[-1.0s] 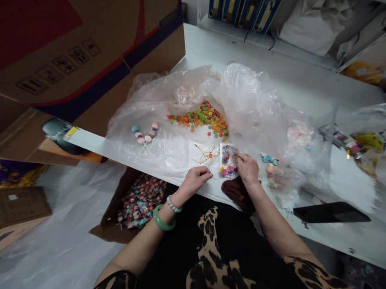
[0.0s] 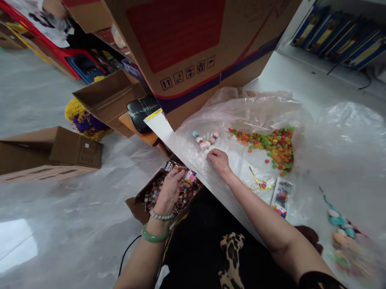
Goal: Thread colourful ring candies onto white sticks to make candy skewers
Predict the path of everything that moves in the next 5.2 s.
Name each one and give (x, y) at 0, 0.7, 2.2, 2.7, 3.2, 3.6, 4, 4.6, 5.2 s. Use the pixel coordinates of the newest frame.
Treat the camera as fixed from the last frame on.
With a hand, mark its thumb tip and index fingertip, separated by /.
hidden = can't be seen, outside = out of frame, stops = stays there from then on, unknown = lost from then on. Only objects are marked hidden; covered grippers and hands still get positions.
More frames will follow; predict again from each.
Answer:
blue-tipped candy skewer: (201, 142) (226, 185) (220, 182) (218, 179) (216, 181) (218, 179) (219, 178) (218, 170) (216, 177)
clear printed candy wrapper: (180, 172) (190, 176) (219, 180) (217, 181) (219, 177) (220, 177) (221, 175) (227, 174) (228, 187)
left hand: (187, 171)/(185, 170) (196, 163)/(195, 167) (217, 170)/(217, 175) (217, 174)/(213, 173) (212, 170)/(209, 167) (214, 170)/(212, 168) (216, 169)/(215, 167) (230, 180)/(227, 179) (243, 189)/(236, 191)
right hand: (208, 156)/(208, 159) (245, 205)/(244, 206) (233, 201)/(233, 204) (239, 199)/(234, 202) (233, 203)/(232, 205) (237, 203)/(236, 204) (236, 203)/(235, 204) (229, 190)/(227, 194) (241, 195)/(233, 186)

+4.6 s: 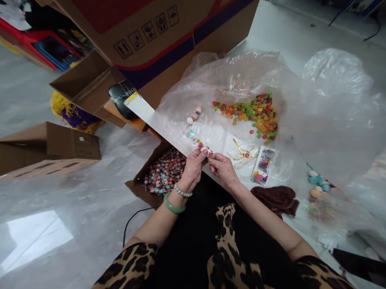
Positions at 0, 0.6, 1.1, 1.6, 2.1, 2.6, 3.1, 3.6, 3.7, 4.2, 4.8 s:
blue-tipped candy skewer: (198, 142) (197, 149) (205, 145) (201, 152) (207, 146) (209, 142) (219, 142) (224, 145) (227, 145) (225, 176) (211, 157)
clear printed candy wrapper: (195, 140) (197, 149) (205, 145) (201, 152) (207, 146) (209, 142) (219, 142) (224, 145) (227, 145) (225, 176) (211, 157)
gold twist tie: hidden hidden hidden hidden hidden hidden (222, 149) (220, 157) (220, 156) hidden hidden
left hand: (208, 150)/(208, 150) (221, 157)/(216, 160) (218, 157)/(220, 155) (209, 156)/(217, 159) (219, 164)/(219, 165) (206, 156)/(204, 162) (216, 153)/(211, 158) (222, 155)/(217, 162) (224, 156)/(219, 165) (217, 179)/(211, 181) (206, 158)/(211, 167)
right hand: (210, 160)/(209, 164) (222, 164)/(214, 157) (215, 165)/(214, 169) (213, 174)/(209, 170) (221, 168)/(222, 161) (232, 144)/(229, 146) (231, 148)/(227, 150) (223, 159)/(222, 159) (223, 159)/(227, 158) (216, 180)/(216, 184) (207, 158)/(205, 166)

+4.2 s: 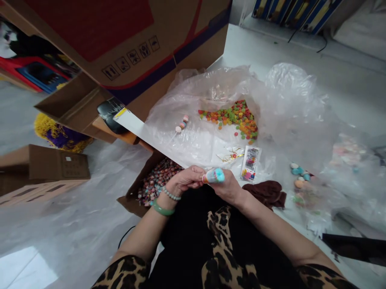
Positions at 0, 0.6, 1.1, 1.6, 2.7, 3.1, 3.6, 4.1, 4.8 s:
blue-tipped candy skewer: (213, 176) (198, 159) (189, 187) (196, 189) hidden hidden hidden hidden hidden
pink-tipped candy skewer: (182, 124) (182, 124) (182, 124) (182, 124) (182, 124) (182, 124) (182, 124) (183, 128) (201, 167)
clear printed candy wrapper: (213, 176) (198, 159) (189, 187) (196, 189) hidden hidden hidden hidden hidden
clear printed candy wrapper: (250, 163) (250, 163) (250, 163) (250, 163) (260, 166) (201, 157) (160, 151) (151, 151) (198, 163)
left hand: (205, 179)/(201, 182) (193, 161)/(200, 169) (199, 171)/(205, 183) (197, 189)/(196, 187) (246, 176)/(243, 171) (208, 154)/(205, 158) (161, 147)/(162, 150) (153, 146)/(154, 147) (198, 157)/(198, 161)
right hand: (205, 181)/(205, 184) (194, 160)/(193, 168) (199, 179)/(200, 181) (200, 191)/(203, 194) (269, 163)/(267, 165) (208, 160)/(210, 157) (170, 143)/(172, 148) (188, 137)/(187, 140) (209, 173)/(206, 177)

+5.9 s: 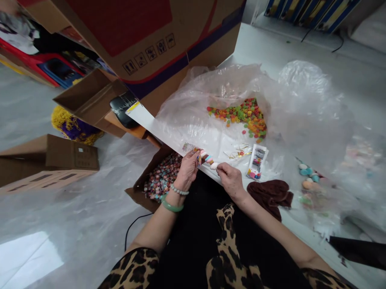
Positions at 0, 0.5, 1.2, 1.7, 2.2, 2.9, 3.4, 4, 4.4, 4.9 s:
pink-tipped candy skewer: (208, 160) (219, 150) (216, 137) (217, 150) (216, 153) (211, 156) (210, 154) (209, 154) (209, 153) (212, 153)
clear printed candy wrapper: (195, 153) (191, 145) (201, 149) (192, 143) (194, 141) (202, 143) (203, 141) (200, 143) (194, 143) (202, 141)
left hand: (202, 150)/(201, 152) (193, 144)/(194, 145) (206, 145)/(207, 148) (196, 139)/(199, 141) (198, 140)/(201, 142) (204, 143)/(207, 146) (209, 145)/(208, 145) (201, 140)/(207, 144) (203, 142)/(205, 144) (210, 145)/(209, 151)
right hand: (219, 169)/(216, 172) (221, 163)/(222, 163) (222, 152)/(221, 153) (229, 161)/(224, 163) (233, 164)/(226, 164) (220, 167)/(221, 169) (221, 166)/(216, 169) (218, 165)/(219, 166) (220, 162)/(220, 165) (217, 165)/(219, 166)

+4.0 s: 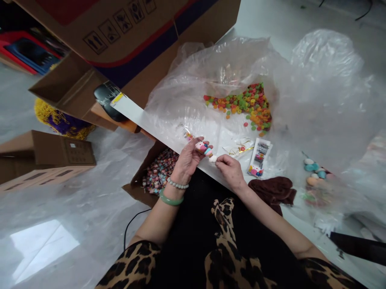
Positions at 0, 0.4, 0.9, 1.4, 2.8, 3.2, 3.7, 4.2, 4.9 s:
pink-tipped candy skewer: (207, 152) (206, 151) (210, 151) (210, 150) (214, 148) (212, 149) (213, 149) (213, 147) (207, 151)
clear printed candy wrapper: (195, 140) (189, 140) (197, 138) (192, 140) (199, 136) (201, 138) (204, 136) (201, 137) (190, 139)
left hand: (197, 138)/(204, 141) (199, 139)/(201, 141) (207, 143)/(207, 149) (197, 135)/(201, 140) (208, 141)/(210, 143) (206, 141)/(209, 146) (208, 140)/(211, 143) (214, 142)/(213, 146) (200, 138)/(199, 140)
right hand: (216, 164)/(218, 165) (219, 161)/(218, 164) (216, 165)/(218, 166) (222, 161)/(221, 163) (227, 158)/(222, 161) (223, 160)/(220, 163) (218, 164)/(219, 164) (226, 158)/(221, 162) (219, 160)/(214, 159)

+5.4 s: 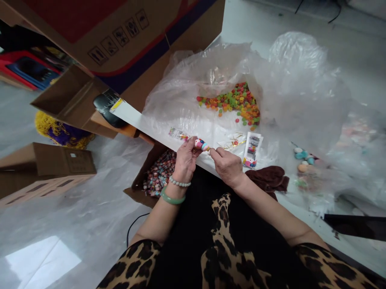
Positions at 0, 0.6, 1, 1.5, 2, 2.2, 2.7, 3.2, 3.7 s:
clear printed candy wrapper: (187, 138) (191, 137) (193, 138) (195, 142) (194, 144) (195, 144) (192, 144) (193, 143) (194, 138)
left hand: (196, 137)/(196, 139) (196, 138)/(199, 140) (202, 140)/(204, 144) (204, 142)/(207, 148) (201, 140)/(203, 143) (206, 142)/(206, 145) (199, 140)/(202, 143) (205, 141)/(207, 145) (199, 139)/(201, 144)
right hand: (214, 155)/(210, 154) (209, 160)/(208, 158) (212, 155)/(211, 154) (213, 152)/(208, 153) (212, 152)/(210, 151) (214, 149)/(213, 153) (211, 155)/(213, 156) (213, 148)/(215, 156) (207, 148)/(212, 156)

